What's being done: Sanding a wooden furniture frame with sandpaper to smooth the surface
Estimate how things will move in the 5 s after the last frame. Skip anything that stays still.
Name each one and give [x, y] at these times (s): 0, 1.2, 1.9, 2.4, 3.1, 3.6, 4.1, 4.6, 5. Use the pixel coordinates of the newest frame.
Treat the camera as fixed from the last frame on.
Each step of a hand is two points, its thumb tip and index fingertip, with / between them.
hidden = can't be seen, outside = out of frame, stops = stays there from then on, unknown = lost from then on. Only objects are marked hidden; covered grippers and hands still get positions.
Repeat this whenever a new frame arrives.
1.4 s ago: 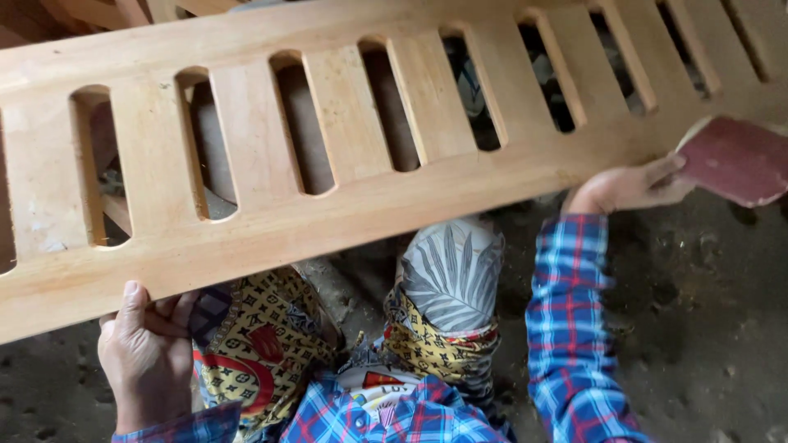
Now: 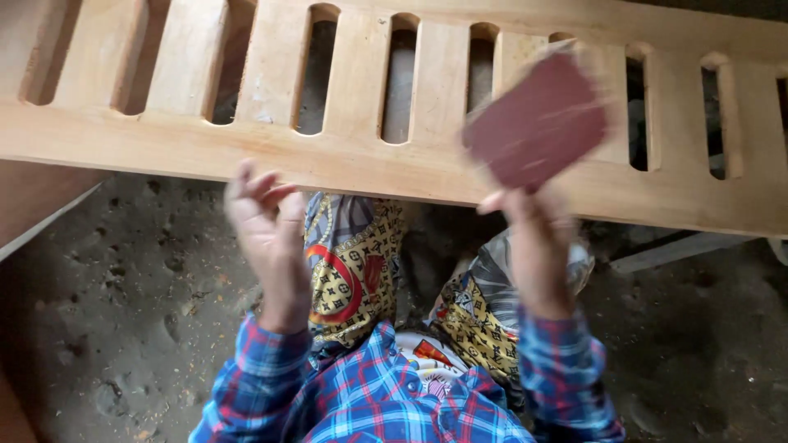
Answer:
maroon sandpaper sheet: [537, 121] [346, 131] [180, 148] [322, 154] [294, 145] [448, 185] [402, 164] [180, 158] [428, 163]
left hand: [301, 196]/[251, 164] [344, 151]/[362, 115] [236, 152]/[242, 142] [337, 174]/[344, 161] [310, 164]/[323, 146] [450, 209]/[460, 185] [390, 166]/[391, 164] [235, 157]/[219, 136] [442, 200]/[452, 146]
right hand: [511, 190]/[500, 197] [531, 136]/[537, 133] [533, 150]/[540, 135] [540, 143]/[546, 132] [544, 140]/[548, 138] [549, 134]/[550, 140] [550, 134]/[553, 141] [549, 139]/[555, 131] [438, 181]/[440, 150]

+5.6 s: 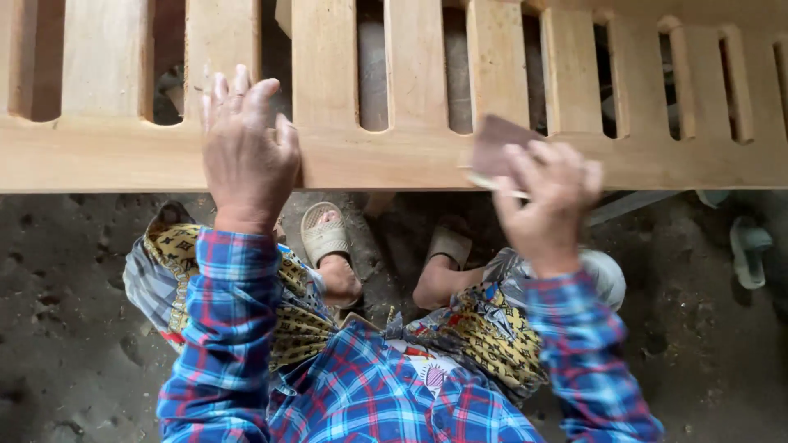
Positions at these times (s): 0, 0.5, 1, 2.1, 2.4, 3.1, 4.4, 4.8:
maroon sandpaper sheet: [505, 154] [469, 150] [657, 158] [431, 166] [680, 157] [563, 156] [467, 171] [684, 151]
left hand: [279, 123]/[278, 87] [279, 119]/[281, 93] [283, 119]/[283, 94] [276, 118]/[279, 98] stops
right hand: [500, 180]/[508, 152] [429, 172]/[433, 137] [639, 164]/[647, 145] [407, 193]/[413, 160] [668, 170]/[669, 149] [526, 178]/[533, 153] [457, 188]/[454, 174] [664, 152]/[663, 150]

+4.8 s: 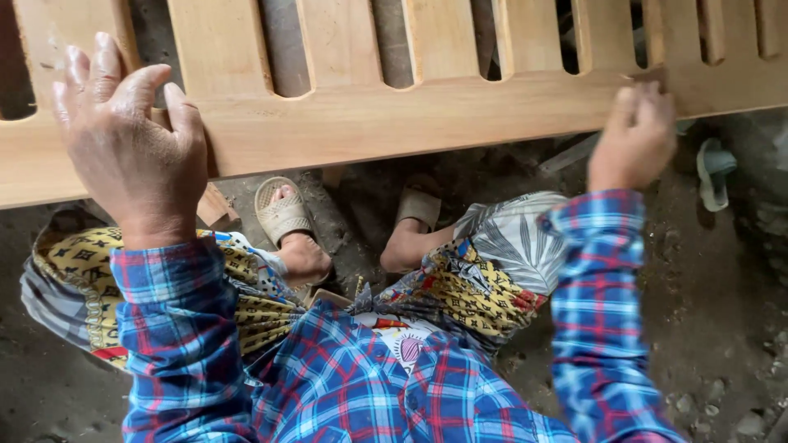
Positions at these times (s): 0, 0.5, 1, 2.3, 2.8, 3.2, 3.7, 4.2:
maroon sandpaper sheet: [648, 89] [552, 99] [505, 106] [624, 101] [305, 172] [624, 101] [398, 133] [459, 112]
left hand: [173, 98]/[173, 74] [173, 104]/[176, 81] [169, 102]/[170, 79] [180, 105]/[182, 90] [182, 114]/[179, 92] [168, 111]/[170, 112] [180, 112]/[178, 98] [176, 108]/[173, 93]
right hand: [627, 91]/[626, 89] [544, 117]/[528, 117] [481, 127]/[471, 121] [612, 104]/[604, 100] [290, 197]/[292, 176] [616, 105]/[606, 101] [390, 147]/[384, 145] [448, 120]/[436, 124]

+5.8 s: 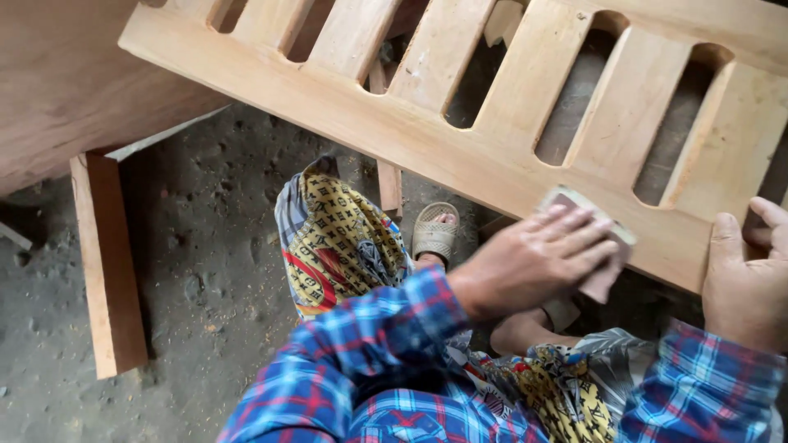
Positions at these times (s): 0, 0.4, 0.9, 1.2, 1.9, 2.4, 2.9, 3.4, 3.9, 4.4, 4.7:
maroon sandpaper sheet: [589, 241] [413, 137] [386, 127] [448, 140] [404, 132] [401, 122] [379, 118] [523, 193] [576, 219] [422, 138] [524, 186]
left hand: [579, 265]/[606, 240] [442, 174]/[439, 129] [423, 159]/[415, 117] [506, 187]/[475, 129] [465, 162]/[434, 116] [455, 165]/[442, 123] [434, 146]/[407, 104] [542, 238]/[548, 191] [600, 265]/[600, 208] [473, 154]/[477, 155] [543, 224]/[550, 189]

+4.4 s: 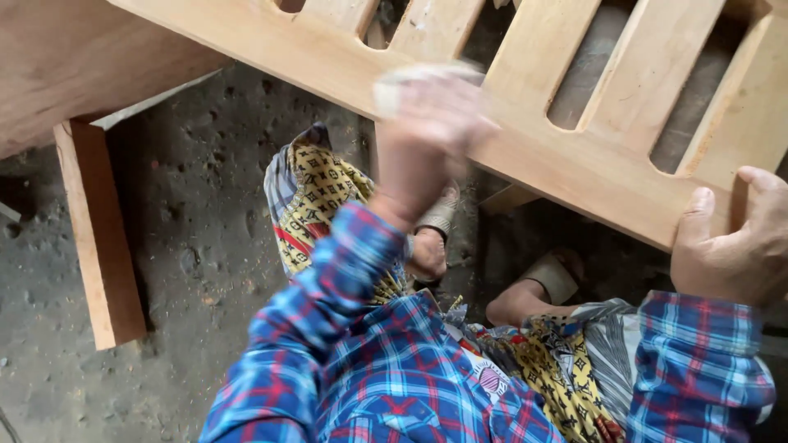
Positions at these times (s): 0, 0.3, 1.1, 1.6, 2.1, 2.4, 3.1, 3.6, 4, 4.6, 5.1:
maroon sandpaper sheet: [428, 96] [536, 151] [401, 77] [601, 192] [486, 112] [586, 127] outside outside outside outside [740, 227]
left hand: [484, 114]/[488, 116] [555, 192]/[565, 154] [451, 116]/[453, 104] [595, 237]/[624, 202] [535, 158]/[524, 107] [586, 148]/[612, 117] [512, 93]/[527, 42] [515, 95]/[529, 61] stops
right hand: [708, 192]/[744, 171] [717, 195]/[744, 172] [719, 200]/[746, 176] [736, 207]/[745, 175] [751, 199]/[774, 168] [575, 193]/[593, 146] outside [747, 257]/[767, 228] outside outside [694, 242]/[696, 212]

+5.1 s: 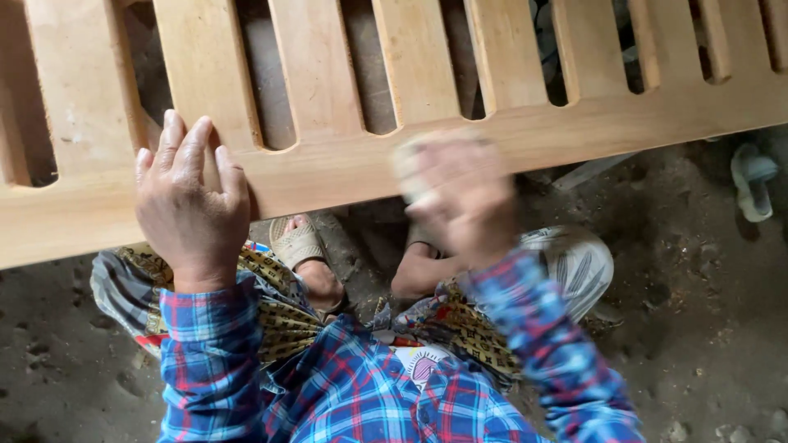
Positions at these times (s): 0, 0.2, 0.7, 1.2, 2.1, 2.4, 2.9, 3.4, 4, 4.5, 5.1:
maroon sandpaper sheet: [438, 162] [652, 105] [349, 204] [543, 122] [394, 170] [448, 160] [494, 130] [623, 111] [360, 192] [337, 220] outside
left hand: [218, 151]/[209, 122] [218, 150]/[207, 119] [217, 154]/[207, 125] [216, 153]/[209, 125] [217, 156]/[213, 129] [219, 157]/[212, 130] [211, 155]/[207, 128] [216, 155]/[214, 132] [265, 165]/[231, 123] [316, 241]/[320, 234] [50, 232]/[6, 224]
right hand: [417, 195]/[410, 167] [633, 120]/[629, 105] [330, 252]/[333, 215] [516, 137]/[520, 123] [368, 203]/[371, 163] [423, 191]/[422, 180] [460, 157]/[463, 130] [600, 115]/[595, 101] [335, 235]/[334, 191] [358, 224]/[358, 193] [330, 129]/[323, 100]

